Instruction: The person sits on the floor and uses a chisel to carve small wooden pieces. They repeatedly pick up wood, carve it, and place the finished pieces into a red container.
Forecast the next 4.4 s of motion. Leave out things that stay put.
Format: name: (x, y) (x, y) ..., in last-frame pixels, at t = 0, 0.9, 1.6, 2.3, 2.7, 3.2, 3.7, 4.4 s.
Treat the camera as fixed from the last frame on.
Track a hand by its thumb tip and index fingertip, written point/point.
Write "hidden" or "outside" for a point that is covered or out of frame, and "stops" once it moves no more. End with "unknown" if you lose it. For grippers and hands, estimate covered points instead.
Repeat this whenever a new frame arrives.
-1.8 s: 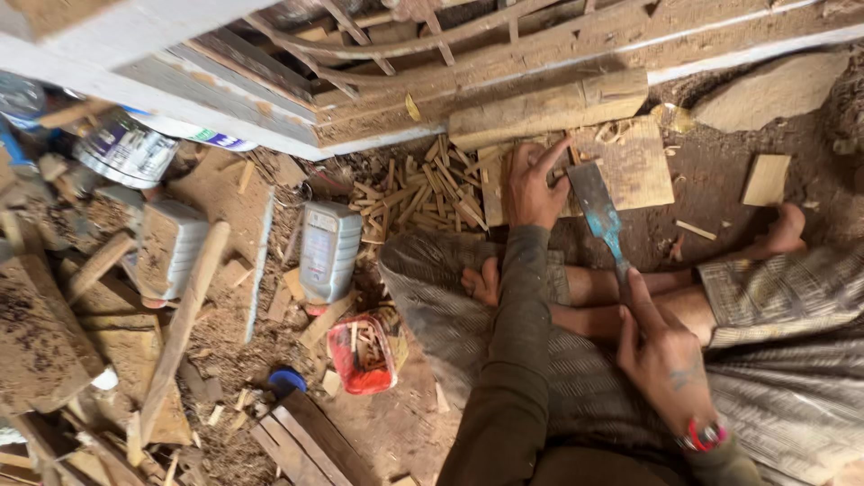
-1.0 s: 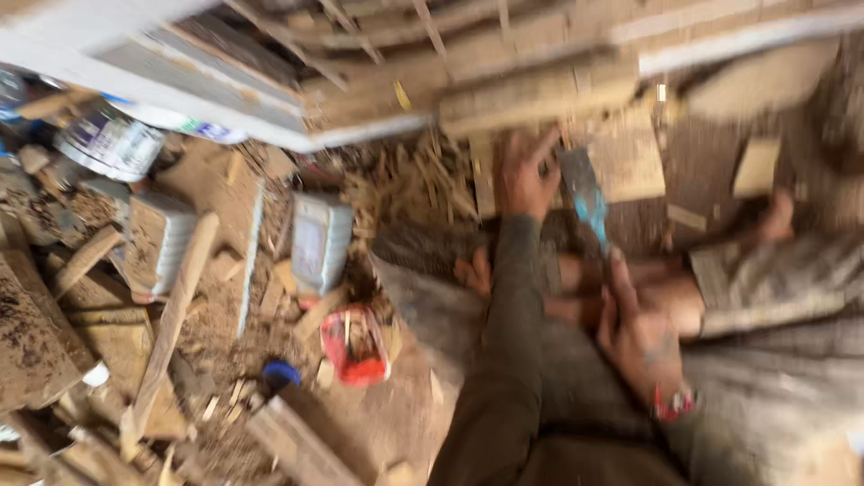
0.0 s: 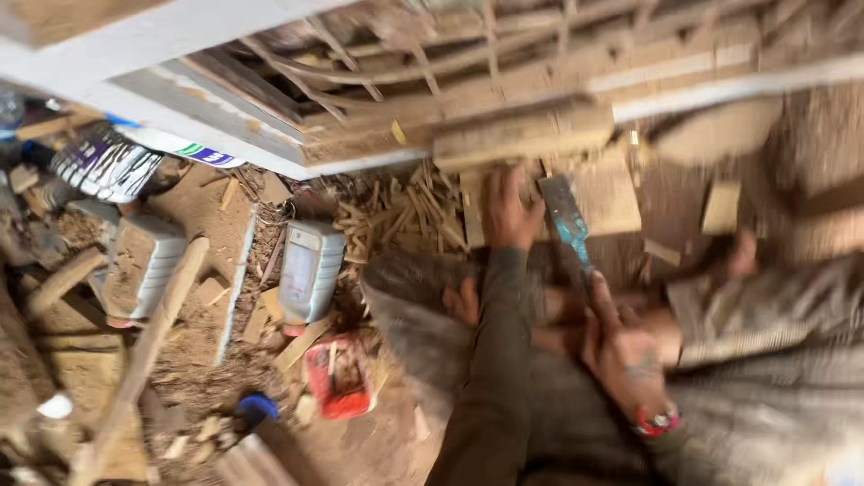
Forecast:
wide chisel with blue-painted blade and wooden handle: (579, 250) (580, 244) (649, 266) (636, 264) (603, 269) (600, 263) (590, 258) (583, 255)
left hand: (537, 192)/(525, 159) (536, 193)/(517, 155) (554, 198)/(543, 168) (551, 198)/(533, 182) (543, 198)/(539, 180) (546, 193)/(539, 167) (542, 195)/(524, 157) (533, 179)/(514, 155)
right hand: (589, 312)/(599, 271) (590, 302)/(596, 260) (666, 326)/(661, 286) (654, 331)/(655, 287) (624, 335)/(630, 295) (618, 328)/(626, 289) (608, 321)/(613, 281) (604, 315)/(603, 274)

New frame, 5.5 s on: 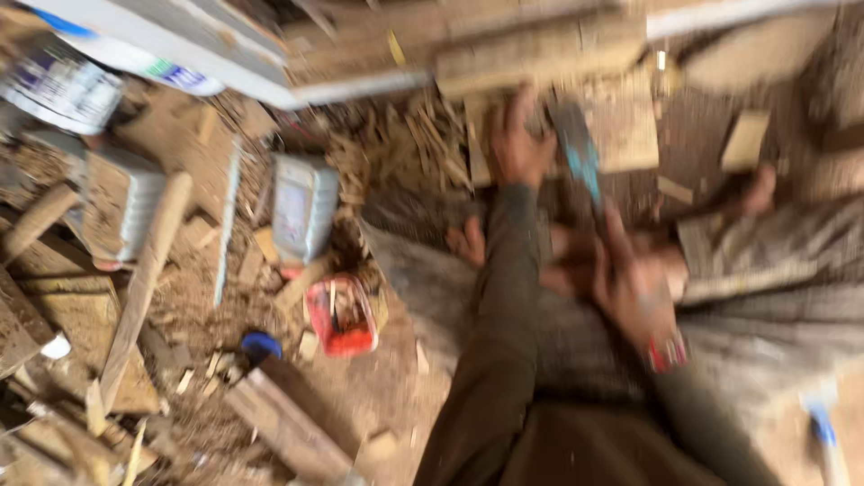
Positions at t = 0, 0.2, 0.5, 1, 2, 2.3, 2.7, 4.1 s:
wide chisel with blue-painted blade and wooden handle: (591, 181) (586, 182) (587, 178) (610, 190) (857, 247) (829, 244) (768, 214) (653, 174)
small thin wooden stick: (553, 99) (554, 100) (555, 103) (557, 108) (668, 319) (658, 316) (634, 270) (567, 107)
left hand: (550, 129)/(528, 91) (550, 139)/(534, 99) (552, 139)/(532, 106) (552, 131)/(549, 119) (622, 299)/(643, 268) (657, 322)/(660, 296) (625, 272)/(626, 248) (570, 138)/(559, 118)
right hand: (602, 250)/(609, 213) (594, 247)/(607, 207) (593, 241)/(606, 199) (622, 252)/(636, 220) (713, 335)/(776, 289) (701, 334)/(743, 290) (664, 306)/(717, 251) (649, 242)/(673, 207)

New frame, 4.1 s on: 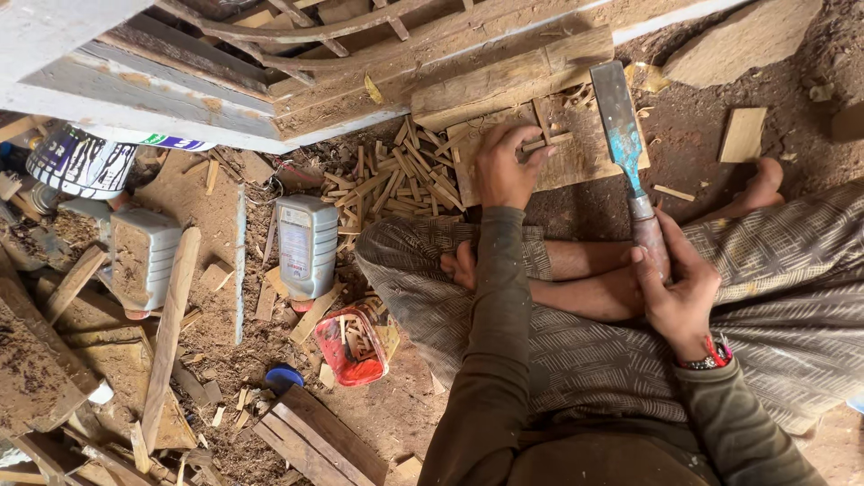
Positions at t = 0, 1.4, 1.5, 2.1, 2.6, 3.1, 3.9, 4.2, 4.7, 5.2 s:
wide chisel with blue-painted blade and wooden handle: (633, 180) (617, 197) (614, 196) (607, 207) (613, 204) (611, 206) (588, 213) (584, 211) (580, 210) (576, 223)
left hand: (550, 149)/(535, 131) (552, 111)/(542, 127) (548, 116)/(535, 135) (552, 153)/(533, 101) (539, 155)/(524, 122) (554, 150)/(531, 125) (537, 149)/(519, 114) (538, 149)/(521, 115) (535, 143)/(519, 118) (530, 154)/(510, 121)
right hand: (637, 249)/(659, 211) (627, 265)/(646, 224) (627, 266)/(645, 225) (622, 276)/(637, 234) (626, 272)/(641, 232) (624, 275)/(639, 234) (602, 277)/(611, 238) (596, 276)/(606, 235) (591, 269)/(602, 227) (590, 284)/(596, 245)

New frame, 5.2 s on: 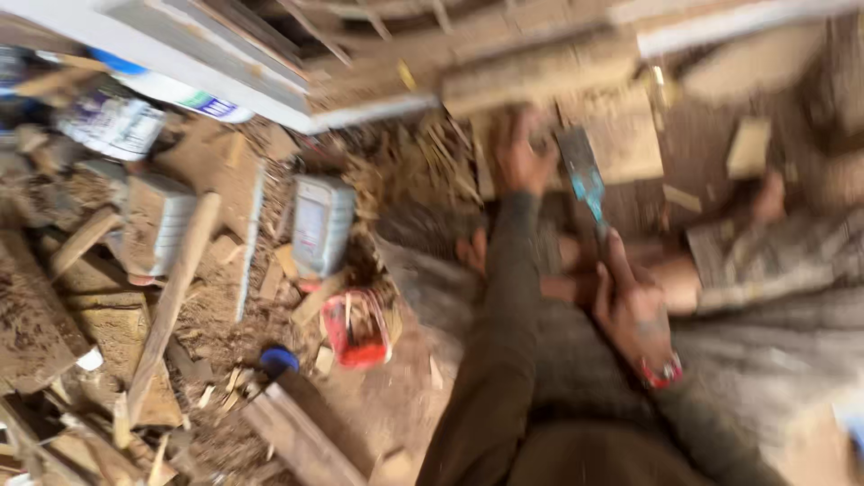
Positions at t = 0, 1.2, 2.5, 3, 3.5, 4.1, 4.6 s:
wide chisel with blue-painted blade and wooden handle: (595, 208) (594, 185) (649, 198) (620, 209) (607, 202) (596, 185) (587, 171)
small thin wooden stick: (562, 117) (571, 107) (569, 106) (568, 109) (572, 106) (568, 101) (567, 99)
left hand: (551, 144)/(537, 109) (561, 134)/(543, 105) (574, 136)/(565, 127) (564, 136)/(550, 116) stops
right hand: (602, 268)/(612, 230) (598, 236)/(609, 198) (663, 255)/(657, 216) (628, 272)/(644, 233) (616, 265)/(629, 226) (605, 252)/(615, 212) (591, 222)/(605, 183)

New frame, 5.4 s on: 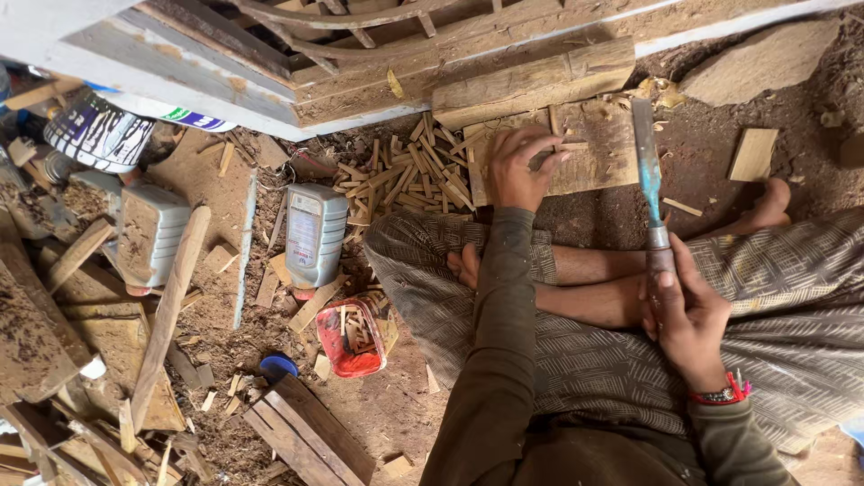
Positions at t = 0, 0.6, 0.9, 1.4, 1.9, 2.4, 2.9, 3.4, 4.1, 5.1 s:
wide chisel with blue-painted blade and wooden handle: (653, 211) (597, 217) (593, 206) (588, 202) (575, 187) (575, 181) (610, 202) (628, 219) (603, 222) (597, 212)
small thin wooden stick: (555, 124) (558, 121) (557, 114) (554, 113) (542, 104) (544, 116) (547, 127) (562, 122) stops
left hand: (564, 155)/(554, 141) (557, 148)/(536, 126) (555, 151)/(537, 128) (546, 149)/(534, 127) (535, 138)/(519, 122) (546, 151)/(524, 131) (554, 149)/(526, 133) (572, 152)/(564, 134) (561, 147)/(545, 121) (554, 149)/(540, 129)
right hand: (661, 274)/(666, 236) (613, 281)/(621, 241) (605, 268)/(616, 226) (599, 262)/(607, 222) (591, 262)/(598, 223) (583, 250)/(591, 214) (636, 256)/(620, 220) (651, 278)/(642, 238) (618, 286)/(626, 244) (613, 275)/(619, 236)

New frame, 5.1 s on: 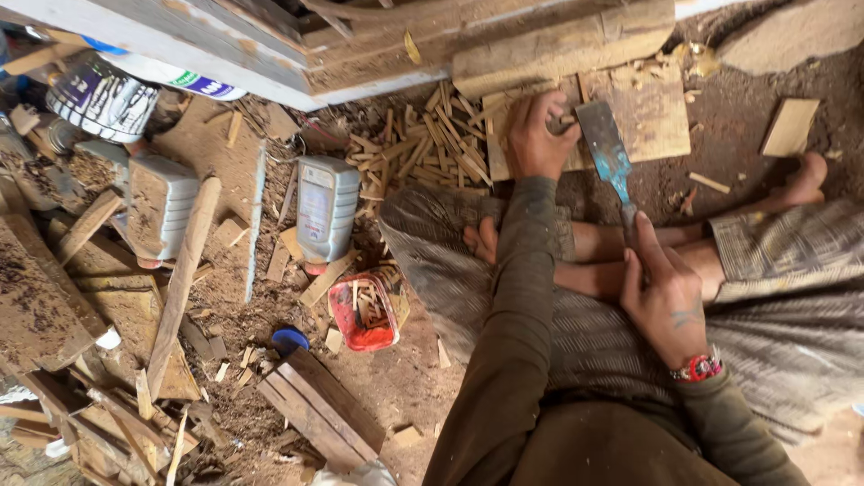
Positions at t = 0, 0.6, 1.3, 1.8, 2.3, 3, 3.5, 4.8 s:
wide chisel with blue-painted blade and wooden handle: (622, 190) (616, 179) (608, 167) (618, 189) (612, 183) (614, 178) (605, 183) (803, 236)
small thin wooden stick: (585, 89) (577, 86) (570, 88) (579, 86) (573, 97) (573, 84) hidden (620, 253)
left hand: (574, 124)/(562, 102) (576, 120)/(562, 102) (570, 117)/(558, 103) (575, 116)/(560, 95) (576, 133)/(560, 116) (567, 117)/(554, 101) (567, 111)/(556, 96) (574, 250)/(576, 233)
right hand: (635, 257)/(645, 216) (621, 234)/(631, 192) (621, 231)/(631, 190) (626, 241)/(638, 197) (616, 253)/(625, 213) (622, 244)/(630, 202) (615, 246)/(625, 202) (669, 303)/(720, 275)

